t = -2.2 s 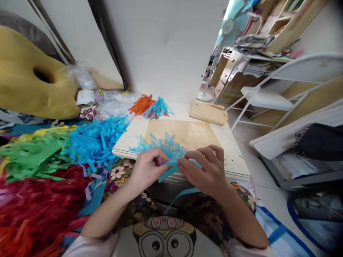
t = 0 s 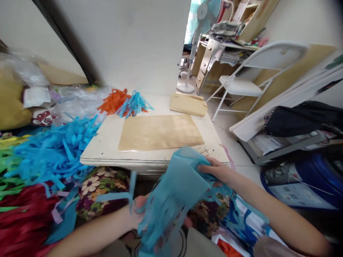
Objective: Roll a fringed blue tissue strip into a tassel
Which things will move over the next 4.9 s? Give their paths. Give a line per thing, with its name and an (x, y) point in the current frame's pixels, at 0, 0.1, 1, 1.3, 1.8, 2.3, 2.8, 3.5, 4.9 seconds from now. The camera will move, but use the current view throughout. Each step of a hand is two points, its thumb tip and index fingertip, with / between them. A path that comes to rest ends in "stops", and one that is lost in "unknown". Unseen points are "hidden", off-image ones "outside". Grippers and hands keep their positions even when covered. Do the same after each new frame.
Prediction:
fringed blue tissue strip: (180, 187) (177, 182) (164, 140) (163, 133) (167, 133) (172, 138) (165, 145) (171, 145) (170, 148)
right hand: (195, 168)/(195, 167) (197, 166)/(196, 164) (223, 143)/(223, 142) (180, 142)/(179, 142) (180, 147)/(179, 149) (185, 153)/(185, 158) (181, 158)/(182, 156) (176, 144)/(180, 148) (181, 144)/(187, 147)

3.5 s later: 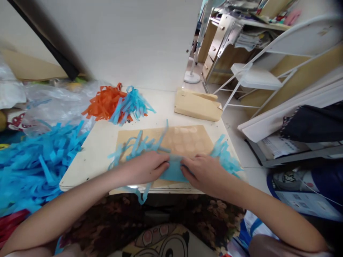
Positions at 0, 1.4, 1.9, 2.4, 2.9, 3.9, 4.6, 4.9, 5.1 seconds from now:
fringed blue tissue strip: (175, 169) (174, 168) (172, 167) (172, 165) (173, 165) (177, 174) (180, 171) (179, 173) (181, 174)
left hand: (169, 163)/(164, 171) (162, 155)/(155, 160) (166, 154)/(163, 157) (160, 173)/(164, 159) (161, 179)/(164, 158) (164, 174)/(159, 181) (169, 168)/(172, 167) (166, 170)/(168, 171) (172, 180)/(173, 177)
right hand: (182, 167)/(187, 171) (187, 161)/(195, 165) (182, 164)/(181, 165) (193, 170)/(182, 161) (175, 199)/(186, 160) (192, 172)/(192, 177) (187, 174)/(182, 167) (187, 188)/(184, 170) (189, 189)/(184, 174)

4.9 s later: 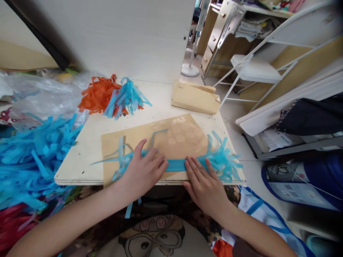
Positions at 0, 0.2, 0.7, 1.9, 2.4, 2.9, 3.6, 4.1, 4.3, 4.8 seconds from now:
fringed blue tissue strip: (176, 165) (178, 166) (174, 171) (176, 166) (175, 163) (171, 171) (173, 171) (176, 169) stops
left hand: (162, 162)/(164, 163) (168, 171)/(169, 169) (163, 173)/(161, 177) (168, 170)/(169, 169) (157, 174)/(164, 168) (165, 170)/(162, 173) (159, 170)/(157, 172) (161, 166)/(154, 172) (160, 165)/(153, 173) (157, 161)/(156, 164)
right hand: (183, 179)/(181, 162) (185, 180)/(180, 166) (186, 177)/(183, 178) (185, 176)/(178, 166) (201, 176)/(192, 164) (174, 174)/(174, 176) (185, 171)/(186, 176) (193, 167)/(198, 172) (194, 166)/(200, 171) (194, 165)/(193, 168)

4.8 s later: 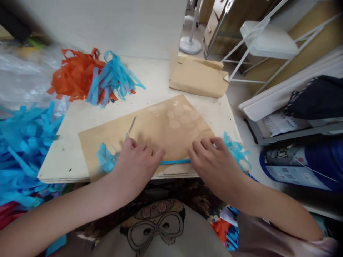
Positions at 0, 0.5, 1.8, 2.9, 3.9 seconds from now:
fringed blue tissue strip: (176, 162) (174, 163) outside outside outside
glossy tan paper sheet: (147, 138) (144, 144) (141, 155) stops
left hand: (154, 155)/(154, 158) (154, 177)/(166, 164) outside outside (163, 245)/(163, 240)
right hand: (196, 158)/(196, 161) (185, 176)/(172, 159) outside outside outside/(164, 248)

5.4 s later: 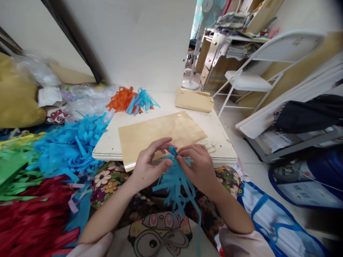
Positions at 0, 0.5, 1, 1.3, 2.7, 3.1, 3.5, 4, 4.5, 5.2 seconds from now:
fringed blue tissue strip: (176, 178) (191, 201) (191, 205) (181, 217) (160, 171) (166, 173) (161, 173) (184, 191) (193, 205) (192, 196)
left hand: (171, 157)/(172, 138) (171, 166)/(178, 165) (174, 172)/(180, 171) (163, 183)/(170, 185) (106, 110)/(103, 108) (102, 103)/(101, 103) (121, 117)/(121, 117) (170, 153)/(161, 146) (174, 161)/(167, 155) (176, 157)/(172, 149)
right hand: (178, 154)/(178, 157) (190, 170)/(187, 174) (189, 172)/(189, 177) (175, 190)/(172, 191) (159, 183)/(155, 187) (163, 179)/(158, 183) (165, 169)/(161, 172) (175, 156)/(172, 158) (179, 161)/(177, 166) (182, 159)/(181, 157)

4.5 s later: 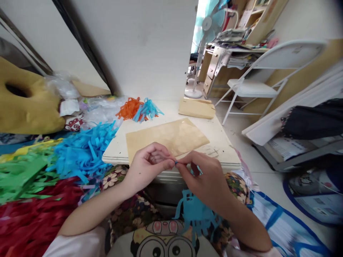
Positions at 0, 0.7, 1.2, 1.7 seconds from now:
fringed blue tissue strip: (193, 203) (192, 195) (183, 190) (169, 189)
left hand: (175, 162)/(169, 156) (177, 158)/(174, 151) (175, 159)/(175, 159) (166, 151)/(164, 153)
right hand: (180, 162)/(179, 167) (183, 161)/(182, 159) (177, 160)/(176, 160) (168, 167)/(174, 166)

